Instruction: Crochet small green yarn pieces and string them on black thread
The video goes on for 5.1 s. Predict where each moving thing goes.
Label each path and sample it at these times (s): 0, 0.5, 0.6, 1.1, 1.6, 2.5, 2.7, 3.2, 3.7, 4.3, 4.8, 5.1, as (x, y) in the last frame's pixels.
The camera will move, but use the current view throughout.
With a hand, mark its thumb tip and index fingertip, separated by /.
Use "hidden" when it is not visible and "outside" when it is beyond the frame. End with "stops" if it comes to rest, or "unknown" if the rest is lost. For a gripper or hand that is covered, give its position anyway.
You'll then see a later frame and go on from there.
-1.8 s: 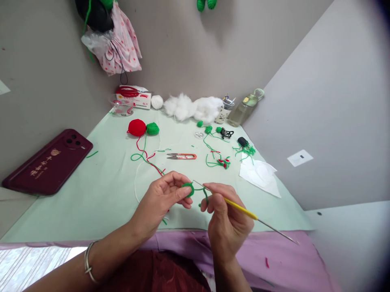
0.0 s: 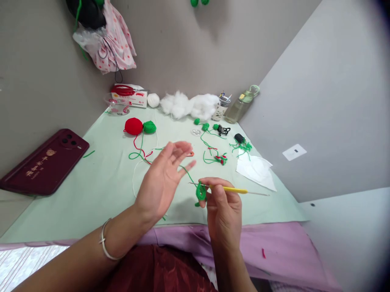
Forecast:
yellow-handled crochet hook: (234, 190) (242, 205) (241, 208) (220, 224) (235, 211) (229, 192) (226, 204) (236, 207) (236, 193) (229, 215) (241, 195) (234, 198)
green crocheted ring piece: (200, 192) (206, 188) (204, 188) (203, 183) (200, 190) (194, 191) (196, 191) (192, 192) (188, 197) (194, 198) (190, 192) (194, 197)
green yarn strand: (185, 171) (195, 170) (194, 171) (187, 167) (188, 173) (183, 169) (183, 169) (186, 174) (189, 179) (192, 181) (188, 175) (189, 175)
left hand: (173, 141)/(190, 146) (204, 187)/(204, 163) (202, 184)/(202, 163) (201, 182)/(193, 158) (200, 183)/(197, 164) (197, 188)/(190, 156) (198, 188)/(189, 158) (199, 188)/(197, 166) (197, 197)/(203, 174) (199, 186)/(201, 173) (196, 185)/(199, 171) (201, 187)/(201, 169)
right hand: (215, 183)/(207, 184) (218, 190)/(210, 187) (215, 191)/(208, 187) (204, 194)/(204, 185) (209, 193)/(206, 187) (214, 186)/(207, 185) (204, 190)/(201, 185) (212, 193)/(207, 189) (224, 190)/(216, 192) (207, 195)/(203, 190) (222, 189)/(215, 187) (206, 190)/(200, 186)

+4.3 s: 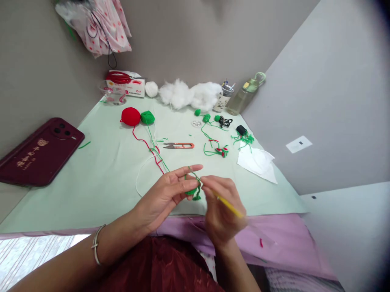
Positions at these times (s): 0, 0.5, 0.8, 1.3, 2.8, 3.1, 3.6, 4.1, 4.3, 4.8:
yellow-handled crochet hook: (230, 207) (244, 187) (236, 190) (228, 200) (244, 181) (235, 190) (236, 194) (233, 183) (232, 178) (230, 195)
green crocheted ring piece: (194, 190) (189, 183) (193, 189) (194, 191) (185, 192) (190, 193) (189, 193) (193, 193) (187, 186) (184, 191)
green yarn strand: (192, 172) (187, 166) (188, 166) (189, 164) (188, 168) (189, 166) (189, 165) (190, 166) stops
left hand: (199, 178)/(201, 164) (196, 176)/(199, 162) (201, 179)/(201, 160) (201, 179)/(198, 154) (196, 179)/(198, 161) (203, 180)/(200, 157) (201, 178)/(197, 154) (203, 184)/(201, 159) (193, 170)/(199, 158) (196, 175)/(198, 161)
right hand: (208, 187)/(203, 181) (224, 180)/(216, 178) (207, 182)/(201, 177) (206, 183)/(200, 179) (231, 177)/(222, 178) (208, 181)/(201, 177) (212, 182)/(204, 177) (214, 177)/(205, 177) (214, 174)/(206, 172) (209, 182)/(203, 175)

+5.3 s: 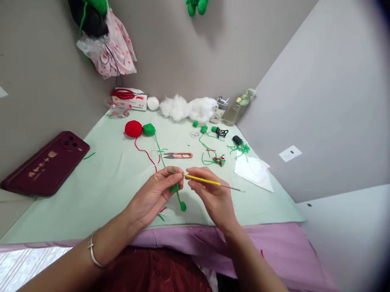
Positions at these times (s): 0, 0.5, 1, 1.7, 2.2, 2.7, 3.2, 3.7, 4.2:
yellow-handled crochet hook: (206, 181) (170, 178) (169, 178) (169, 172) (188, 143) (183, 154) (185, 154) (182, 155) (187, 154)
green crocheted ring piece: (175, 189) (164, 173) (160, 172) (160, 173) (160, 176) (163, 178) (163, 178) stops
orange thread snips: (179, 155) (179, 157) (181, 153) (177, 168) stops
green yarn strand: (163, 162) (159, 146) stops
left hand: (183, 174)/(183, 174) (174, 158)/(178, 148) (169, 158)/(171, 143) (167, 155)/(167, 144) (171, 160)/(169, 150) (175, 164)/(176, 163) (175, 163)/(175, 166) (172, 169)/(171, 173) (175, 166)/(174, 171)
right hand: (190, 181)/(185, 174) (185, 159)/(183, 160) (180, 157)/(181, 154) (177, 157)/(181, 141) (189, 146)/(186, 143) (175, 158)/(175, 160) (174, 158)/(175, 161) (170, 161)/(176, 164) (174, 158)/(179, 161)

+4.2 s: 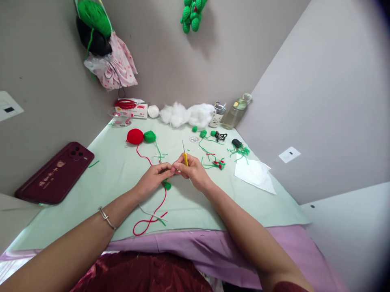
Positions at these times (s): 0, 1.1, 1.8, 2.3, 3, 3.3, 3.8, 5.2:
green crocheted ring piece: (166, 184) (159, 188) (158, 177) (159, 180) (174, 173) (188, 161) (176, 181) (176, 181)
orange thread snips: (177, 173) (177, 173) (183, 159) (176, 164) (181, 162) stops
red yarn strand: (149, 221) (149, 221) (149, 221) (149, 221) (149, 221) (150, 220) (148, 186) (143, 170)
left hand: (175, 171)/(174, 176) (171, 174)/(171, 178) (165, 158)/(167, 161) (170, 164)/(169, 168) (170, 161)/(174, 158) (171, 199)/(175, 176) (158, 155)/(159, 152) (137, 142)/(142, 139)
right hand: (174, 164)/(179, 167) (177, 162)/(180, 168) (186, 159)/(180, 162) (175, 165)/(176, 173) (175, 168)/(175, 166) (192, 154)/(191, 154) (181, 167)/(178, 166) (127, 74)/(127, 75)

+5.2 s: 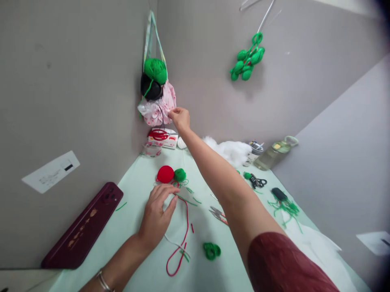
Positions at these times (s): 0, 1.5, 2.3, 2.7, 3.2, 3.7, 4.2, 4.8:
green yarn strand: (188, 193) (207, 202) (211, 214) (210, 213) (211, 214) stops
red yarn strand: (182, 246) (182, 222) stops
left hand: (176, 198)/(181, 194) (213, 224)/(210, 204) (231, 234)/(229, 222) (229, 243)/(235, 229) (231, 246)/(236, 224) (232, 246)/(236, 224) (233, 247)/(239, 228) (229, 247)/(236, 227)
right hand: (171, 114)/(170, 115) (226, 217)/(221, 218) (245, 251)/(241, 243) (239, 245)/(231, 237) (238, 248)/(232, 246) (239, 247)/(232, 245) (237, 246)/(230, 247) (236, 246)/(232, 249)

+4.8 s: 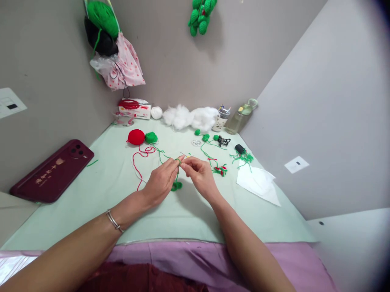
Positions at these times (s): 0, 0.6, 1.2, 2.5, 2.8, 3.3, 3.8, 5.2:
left hand: (178, 169)/(188, 158) (177, 169)/(187, 157) (176, 169)/(187, 160) (178, 163)/(176, 163) (179, 162)/(185, 161) (175, 163)/(182, 157) (178, 167)/(186, 157) (178, 169)/(188, 162)

